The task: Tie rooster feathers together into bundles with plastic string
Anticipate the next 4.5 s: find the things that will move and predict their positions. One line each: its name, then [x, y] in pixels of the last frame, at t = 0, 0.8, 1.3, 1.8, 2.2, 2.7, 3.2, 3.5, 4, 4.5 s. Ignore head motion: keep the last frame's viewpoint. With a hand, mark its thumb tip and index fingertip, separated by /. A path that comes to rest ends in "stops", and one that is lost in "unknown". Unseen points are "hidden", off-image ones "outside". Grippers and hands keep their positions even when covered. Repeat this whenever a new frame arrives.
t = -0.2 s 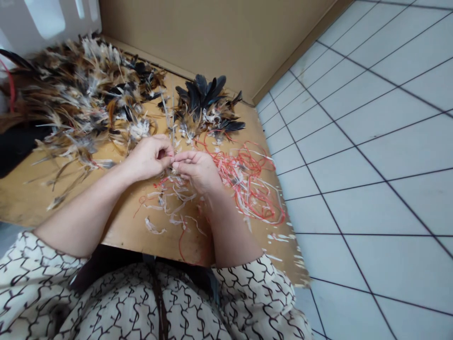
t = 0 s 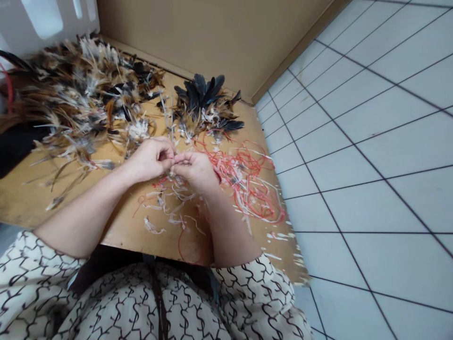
left hand: [170, 161]/[169, 163] [170, 157]/[169, 162] [170, 162]/[168, 167] [175, 162]/[175, 154] [177, 163]/[175, 152] [175, 159]/[177, 152] [178, 159]/[180, 156] [182, 159]/[179, 157] [183, 158]/[178, 158] [172, 150]/[172, 150]
right hand: [169, 167]/[172, 163] [170, 164]/[174, 163] [174, 164]/[179, 162] [172, 161]/[182, 157] [174, 159]/[186, 155] [175, 157]/[186, 156] [182, 160]/[181, 161] [182, 158]/[182, 160] [182, 156]/[185, 158] [182, 157]/[185, 163]

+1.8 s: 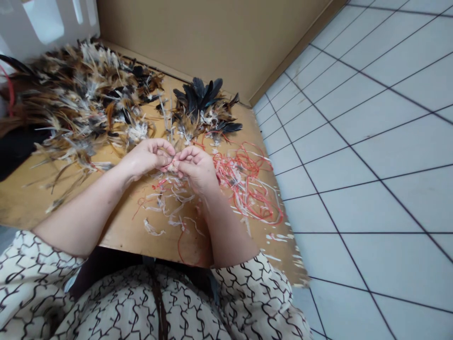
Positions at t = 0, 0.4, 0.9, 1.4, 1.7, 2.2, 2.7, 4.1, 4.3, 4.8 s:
tied brown and black feather bundle: [173, 162] [174, 163] [175, 162] [176, 162] [176, 162] [178, 162] [174, 158] [173, 150] [173, 145] [220, 102]
left hand: [174, 164]/[174, 156] [175, 165]/[174, 154] [174, 161]/[176, 154] [177, 161]/[179, 158] [181, 161]/[178, 159] [182, 160]/[177, 160] [171, 152]/[171, 152] [174, 158]/[169, 151] [171, 153]/[168, 149] [168, 152]/[167, 148]
right hand: [171, 163]/[181, 159] [173, 161]/[185, 157] [174, 159]/[184, 158] [181, 162]/[180, 163] [181, 160]/[180, 162] [181, 158]/[184, 160] [181, 159]/[184, 165] [164, 159]/[174, 157] [166, 158]/[175, 156] [212, 113]/[214, 108]

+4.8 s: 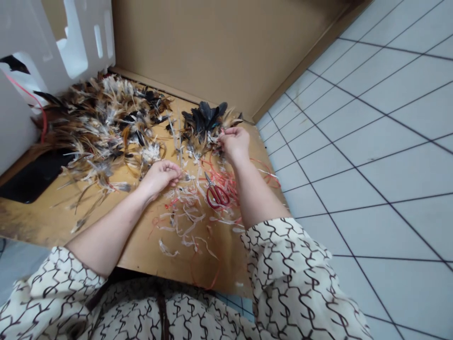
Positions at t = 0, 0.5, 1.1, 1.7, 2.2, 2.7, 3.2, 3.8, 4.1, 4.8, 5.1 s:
tied brown and black feather bundle: [226, 127] [209, 141] [214, 129] hidden hidden hidden hidden hidden hidden hidden hidden
small bunch of brown and white feathers: hidden hidden hidden [154, 156] [147, 154] [165, 167] [175, 180] [185, 180] stops
left hand: [180, 175]/[180, 172] [183, 176]/[182, 173] [184, 177]/[183, 174] [193, 185]/[189, 182] [196, 197]/[189, 196] [176, 162]/[171, 163] [170, 160]/[166, 160] [161, 176]/[164, 178] [165, 176]/[167, 177] [175, 186]/[172, 182] [177, 186]/[175, 184]
right hand: [219, 137]/[220, 131] [198, 158]/[198, 151] [209, 138]/[206, 133] [171, 144]/[171, 147] [149, 154]/[152, 153] unknown

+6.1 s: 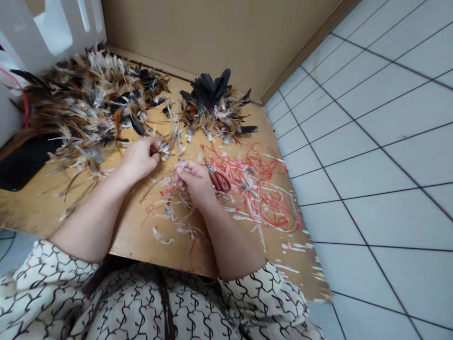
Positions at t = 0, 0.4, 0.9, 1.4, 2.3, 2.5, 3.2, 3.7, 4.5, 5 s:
small bunch of brown and white feathers: [179, 167] [179, 169] [179, 170] [170, 176] [172, 174] [171, 175] [185, 166] [184, 166] [187, 162] [188, 165]
left hand: [157, 157]/[159, 154] [163, 181]/[159, 180] [168, 160]/[163, 160] [180, 153]/[169, 154] [187, 160]/[177, 161] [184, 153]/[177, 156] [187, 169]/[179, 168] [186, 168]/[180, 168] [192, 169]/[182, 172] [156, 145]/[160, 143]
right hand: [174, 166]/[176, 169] [174, 165]/[178, 171] [173, 165]/[174, 169] [163, 171]/[163, 175] [163, 172]/[168, 179] [168, 169]/[173, 177] [184, 159]/[187, 165] [179, 162]/[183, 165] [183, 160]/[181, 161] [185, 159]/[188, 166]

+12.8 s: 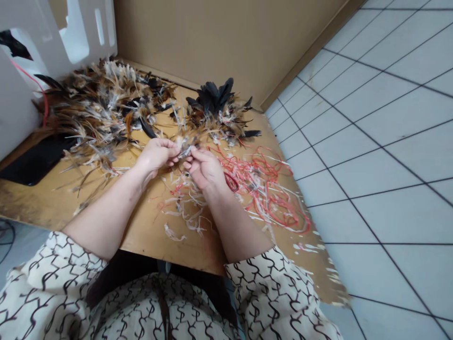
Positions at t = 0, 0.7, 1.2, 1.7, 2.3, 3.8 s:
small bunch of brown and white feathers: [183, 145] [184, 151] [181, 143] [185, 148] [182, 137] [179, 135]
left hand: [180, 151]/[179, 151] [181, 159]/[180, 160] [178, 149]/[177, 150] [179, 154]/[181, 152] [180, 144]/[175, 147] [174, 144]/[172, 144]
right hand: [185, 146]/[193, 151] [187, 148]/[197, 151] [187, 146]/[196, 151] [185, 147]/[193, 151] [190, 145]/[198, 148] [194, 148]/[199, 150]

